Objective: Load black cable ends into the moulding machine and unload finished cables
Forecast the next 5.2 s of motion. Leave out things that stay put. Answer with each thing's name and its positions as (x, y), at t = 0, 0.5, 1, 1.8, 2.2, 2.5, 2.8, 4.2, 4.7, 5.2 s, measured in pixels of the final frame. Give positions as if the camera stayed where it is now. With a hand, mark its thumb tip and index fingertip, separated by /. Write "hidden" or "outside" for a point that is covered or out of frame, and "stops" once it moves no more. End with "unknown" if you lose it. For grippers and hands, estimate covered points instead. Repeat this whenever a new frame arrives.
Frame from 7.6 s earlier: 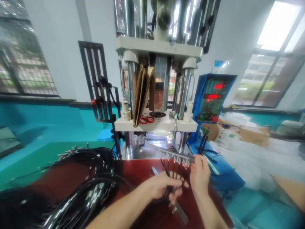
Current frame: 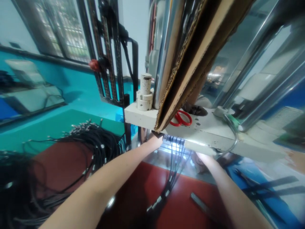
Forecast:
single black cable: hidden hidden (193, 162) (170, 206) outside outside outside hidden hidden hidden

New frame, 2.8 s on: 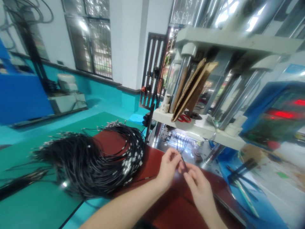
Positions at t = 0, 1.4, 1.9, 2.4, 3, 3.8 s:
bunch of black cables: (164, 179) (164, 179) (164, 179) (164, 179) (166, 177) (167, 184)
single black cable: (184, 166) hidden outside hidden hidden hidden
left hand: (181, 155)/(179, 157) outside (45, 216)/outside (131, 199)/(130, 201) (180, 141)/(184, 139) unknown
right hand: (185, 172)/(184, 166) (173, 172)/(164, 161) (171, 174)/(169, 166) (197, 149)/(194, 148) (188, 145)/(184, 144) (189, 149)/(186, 145)

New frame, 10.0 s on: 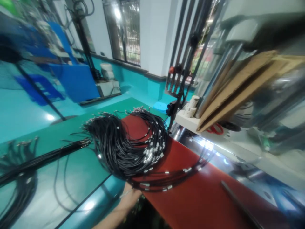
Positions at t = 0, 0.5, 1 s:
single black cable: (62, 200) (62, 200) (38, 224)
left hand: (145, 184)/(145, 182) (145, 186)/(143, 172) (104, 183)/(106, 180)

